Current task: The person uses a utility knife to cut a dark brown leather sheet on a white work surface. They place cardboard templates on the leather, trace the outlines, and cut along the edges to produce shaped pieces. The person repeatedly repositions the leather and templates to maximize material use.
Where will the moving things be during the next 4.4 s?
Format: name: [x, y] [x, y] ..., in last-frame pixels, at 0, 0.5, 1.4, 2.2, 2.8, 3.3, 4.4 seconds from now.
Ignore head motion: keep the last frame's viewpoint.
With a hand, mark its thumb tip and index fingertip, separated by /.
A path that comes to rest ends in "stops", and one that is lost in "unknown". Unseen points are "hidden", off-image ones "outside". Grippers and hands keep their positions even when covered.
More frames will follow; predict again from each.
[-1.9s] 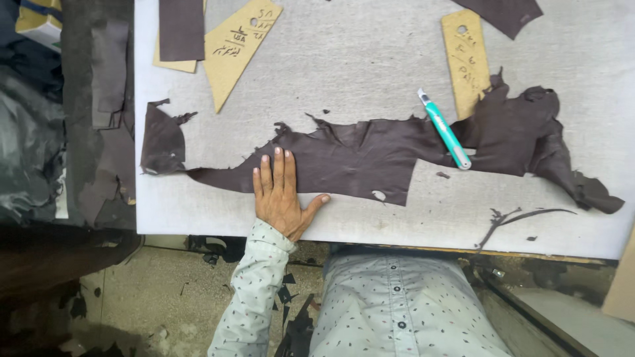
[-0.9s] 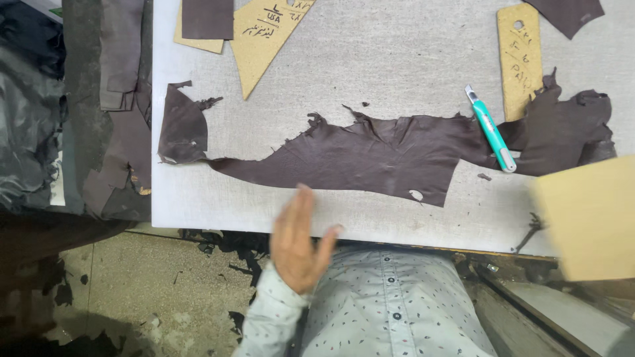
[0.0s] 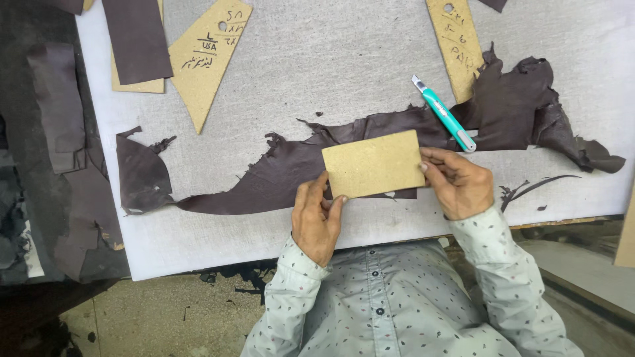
wide rectangular cardboard template: [374, 165] [365, 158] [365, 151] [361, 158] [363, 158] [364, 158] [330, 50]
teal utility knife: [444, 115] [444, 115] [444, 115] [444, 115] [444, 115] [444, 115] [442, 95]
left hand: [341, 201]/[324, 173] [336, 196]/[331, 182] [326, 198]/[322, 186] [328, 198]/[324, 190] [331, 199]/[328, 190] [330, 199]/[329, 189] [350, 307]/[347, 303]
right hand: [426, 170]/[426, 154] [432, 194]/[417, 179] [432, 193]/[419, 188] [428, 204]/[416, 200] [428, 203]/[417, 199] [429, 205]/[418, 201] [417, 120]/[435, 86]

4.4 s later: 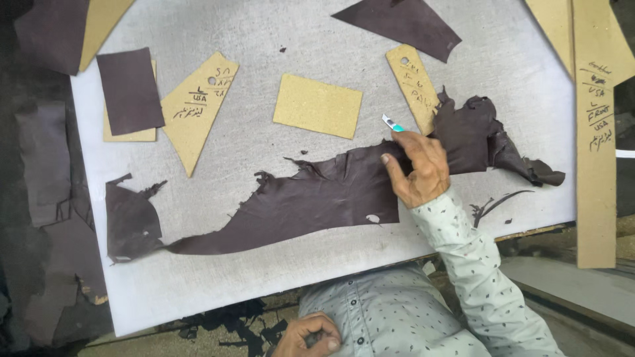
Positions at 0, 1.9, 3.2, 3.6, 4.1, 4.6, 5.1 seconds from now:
narrow cardboard template with hole and writing: [416, 89] [362, 91] [327, 207] [344, 195] [335, 204] [325, 209] [322, 207]
teal utility knife: [407, 138] [439, 94] [418, 208] [334, 214] [453, 194] [388, 202] [422, 245]
left hand: [346, 341]/[342, 339] [261, 248]/[236, 231] [288, 241]/[282, 228] [313, 203]/[339, 182] [295, 216]/[332, 194] [364, 263]/[347, 210] [369, 270]/[341, 207]
right hand: [389, 159]/[399, 131] [395, 130]/[369, 120] [402, 209]/[398, 196] [313, 229]/[296, 219] [427, 198]/[409, 189] [383, 199]/[382, 183] [404, 239]/[405, 223]

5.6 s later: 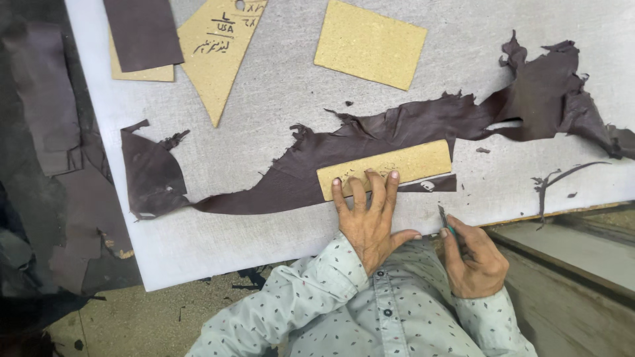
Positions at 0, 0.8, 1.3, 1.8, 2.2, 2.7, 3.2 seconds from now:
narrow cardboard template with hole and writing: [384, 169] [389, 163] [391, 156] [384, 156] [391, 156] stops
teal utility knife: [455, 236] [445, 182] [363, 151] [525, 119] [503, 181] [340, 199] [346, 235]
left hand: [417, 235]/[392, 173] [424, 235]/[392, 166] [425, 240]/[396, 175] [428, 236]/[395, 165] [415, 223]/[400, 167] [363, 153]/[402, 141] [351, 169]/[394, 148]
right hand: [447, 231]/[453, 215] [425, 182]/[423, 167] [338, 173]/[322, 152] [507, 124]/[481, 114] [482, 170]/[486, 156] [319, 187]/[321, 172] [339, 232]/[336, 213]

